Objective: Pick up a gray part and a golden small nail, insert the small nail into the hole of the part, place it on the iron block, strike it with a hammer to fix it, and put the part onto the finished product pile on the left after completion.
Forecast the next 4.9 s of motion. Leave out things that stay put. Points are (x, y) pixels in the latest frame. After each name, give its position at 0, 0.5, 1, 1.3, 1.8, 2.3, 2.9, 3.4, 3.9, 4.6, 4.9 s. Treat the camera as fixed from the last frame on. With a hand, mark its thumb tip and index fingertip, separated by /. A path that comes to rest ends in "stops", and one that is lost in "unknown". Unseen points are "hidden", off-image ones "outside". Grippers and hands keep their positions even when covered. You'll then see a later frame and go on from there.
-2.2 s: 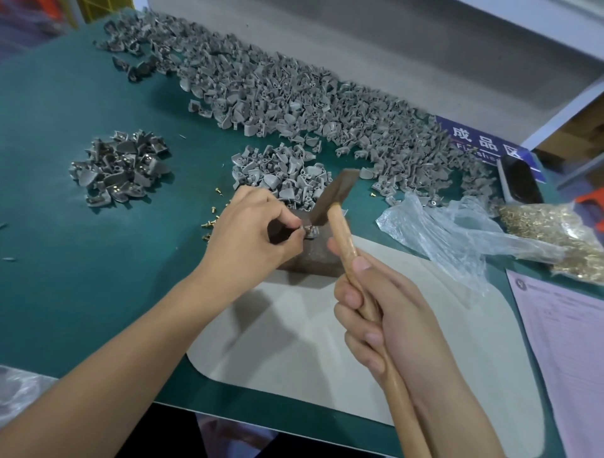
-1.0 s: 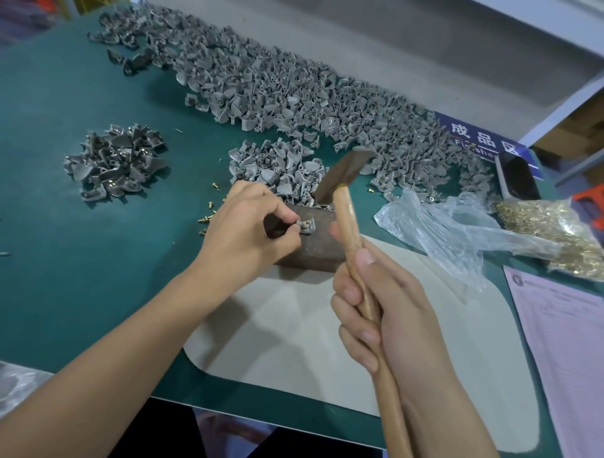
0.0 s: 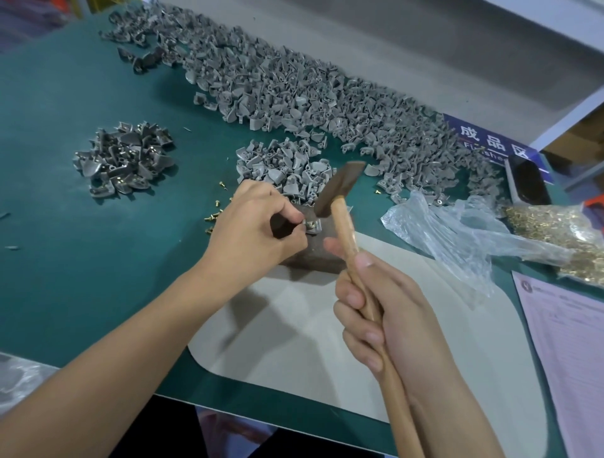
hammer with wooden handle: (362, 288) (355, 291) (364, 280) (366, 280) (355, 293) (356, 289) (361, 289) (368, 282) (366, 294) (377, 289) (365, 295)
right hand: (354, 255)/(322, 243) (344, 256)/(315, 264) (355, 260)/(319, 255) (360, 263)/(324, 251) (345, 264)/(313, 257) (348, 252)/(316, 255) (355, 259)/(320, 255) (364, 255)/(329, 248) (350, 255)/(326, 253) (369, 250)/(334, 248) (356, 258)/(326, 256)

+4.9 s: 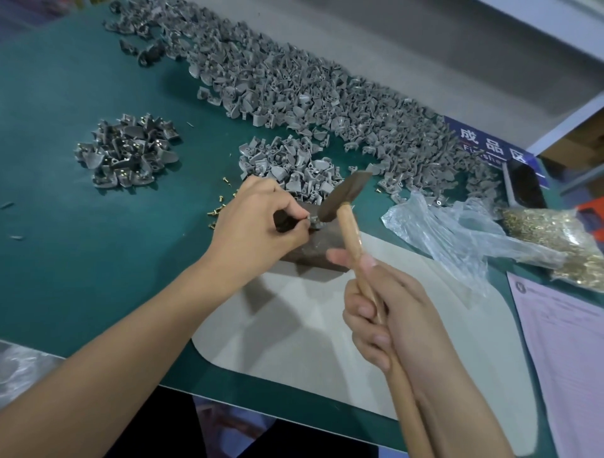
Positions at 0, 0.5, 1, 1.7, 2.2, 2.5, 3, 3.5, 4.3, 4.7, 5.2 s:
hammer with wooden handle: (368, 291) (378, 315) (379, 245) stops
gray part with golden nail: (314, 222) (318, 219) (251, 190) (123, 185) (126, 181) stops
left hand: (308, 223)/(307, 224) (306, 219)/(305, 218) (237, 191)/(235, 191) (115, 188)/(112, 182) (205, 211)/(209, 197) (214, 208)/(219, 201) (246, 211)/(241, 219) (227, 207)/(244, 201) (270, 160)/(266, 160) (262, 187)/(253, 186) (253, 168)/(251, 163)
right hand: (359, 256)/(329, 253) (377, 271)/(380, 266) (272, 209)/(267, 193) (134, 185)/(131, 179) (265, 164)/(263, 170) (277, 183)/(271, 185) (279, 182)/(273, 185) (280, 180)/(274, 184) (286, 171)/(282, 164) (307, 159)/(298, 166) (312, 155)/(293, 173)

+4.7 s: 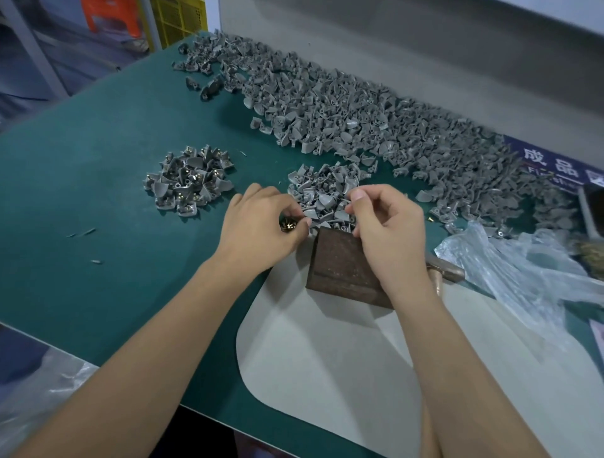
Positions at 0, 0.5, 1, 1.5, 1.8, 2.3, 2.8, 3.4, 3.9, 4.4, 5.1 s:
hammer with wooden handle: (436, 283) (436, 283) (436, 283) (436, 283) (436, 283) (436, 283) (436, 283) (436, 283) (436, 283) (436, 283) (462, 333)
small gray part: hidden (300, 199) (322, 201) (326, 208) (325, 206) (322, 207) (324, 203) (324, 203) (323, 200) (351, 231) (357, 256)
small golden nail: (330, 199) (329, 201) (327, 203) hidden hidden hidden hidden hidden (330, 200) (355, 228) (359, 253)
left hand: (310, 217)/(301, 215) (304, 199)/(302, 195) (319, 208)/(323, 196) (320, 212)/(326, 201) (319, 209)/(322, 200) (314, 210)/(318, 201) (316, 207)/(320, 199) (319, 207)/(322, 199) (318, 201)/(322, 192) (345, 228)/(349, 223) (349, 253)/(349, 250)
right hand: (358, 192)/(348, 199) (364, 188)/(344, 206) (335, 207)/(331, 201) (339, 208)/(335, 206) (338, 208)/(334, 208) (335, 210)/(331, 211) (335, 207)/(332, 206) (336, 208)/(330, 205) (337, 206)/(331, 197) (411, 203)/(401, 203) (453, 286)/(417, 280)

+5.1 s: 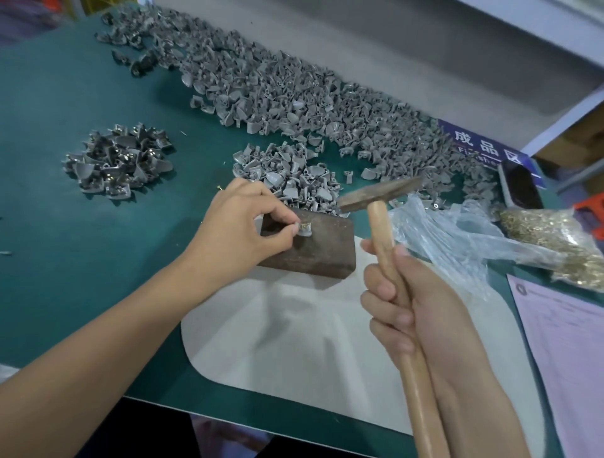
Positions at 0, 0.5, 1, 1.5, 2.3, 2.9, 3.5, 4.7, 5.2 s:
hammer with wooden handle: (397, 288) (362, 288) (365, 285) (367, 285) (360, 291) (386, 263) (398, 234) stops
small gray part: (304, 229) (304, 230) (303, 229) (303, 229) (303, 229) (304, 225) (296, 204) (300, 213) (299, 215)
small golden nail: (305, 226) (305, 226) (306, 226) (305, 226) (304, 225) (307, 223) (316, 204) (305, 210) (303, 213)
left hand: (295, 227)/(295, 224) (296, 229)/(294, 227) (296, 228)/(295, 227) (295, 227)/(295, 226) (296, 227)/(297, 224) (295, 224)/(295, 222) (286, 204)/(289, 196) (289, 215)/(296, 203) (291, 218)/(294, 209)
right hand: (389, 247)/(358, 245) (358, 247)/(329, 241) (359, 243)/(330, 238) (363, 249)/(331, 255) (356, 252)/(328, 247) (363, 243)/(362, 221) (321, 209)/(319, 198) (314, 213)/(312, 213) (313, 214)/(314, 219)

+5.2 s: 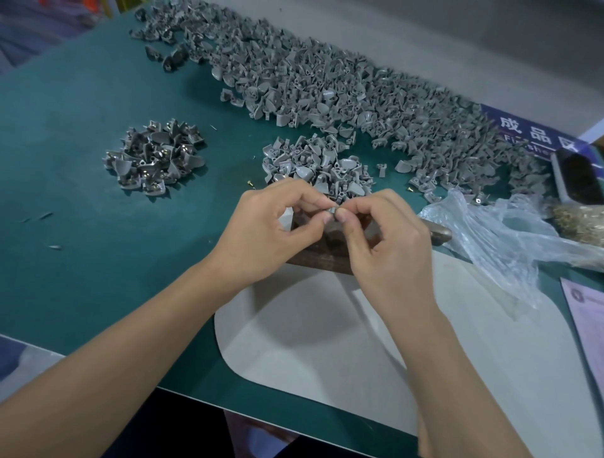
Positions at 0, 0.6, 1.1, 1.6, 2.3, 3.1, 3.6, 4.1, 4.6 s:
hammer with wooden handle: (438, 233) (438, 233) (438, 233) (438, 233) (438, 233) (438, 233) (424, 316) (426, 293) (397, 293)
left hand: (323, 215)/(326, 206) (325, 214)/(331, 201) (324, 214)/(327, 206) (325, 218)/(327, 209) (327, 220)/(332, 213) (328, 221)/(332, 216) (325, 220)/(323, 217) (330, 218)/(326, 217) (332, 217)/(329, 217)
right hand: (347, 211)/(347, 216) (348, 216)/(344, 209) (347, 216)/(345, 216) (348, 217)/(347, 219) (345, 220)/(340, 220) (345, 219)/(341, 221) (410, 266)/(436, 278) (413, 248)/(383, 239) (390, 257)/(359, 240)

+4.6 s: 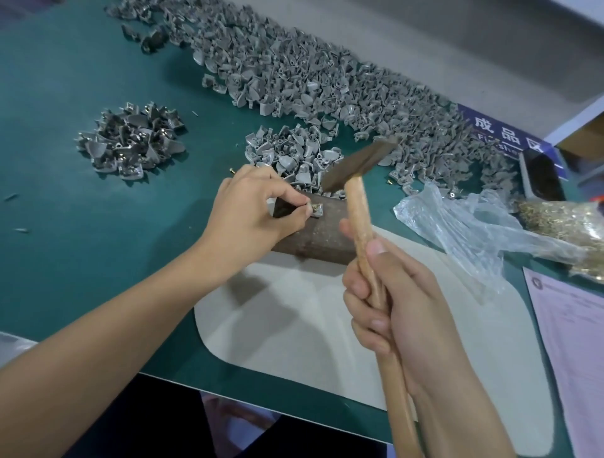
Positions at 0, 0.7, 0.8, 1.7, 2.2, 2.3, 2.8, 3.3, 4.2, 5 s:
hammer with wooden handle: (373, 274) (368, 283) (370, 274) (373, 270) (377, 274) (367, 274) (363, 278) (380, 283) (350, 279) (361, 279)
right hand: (367, 241)/(339, 226) (358, 248)/(334, 235) (366, 247)/(337, 231) (368, 240)/(339, 226) (374, 244)/(343, 227) (365, 240)/(338, 228) (357, 249)/(326, 238) (377, 278)/(352, 245) (363, 257)/(313, 264) (371, 257)/(322, 256)

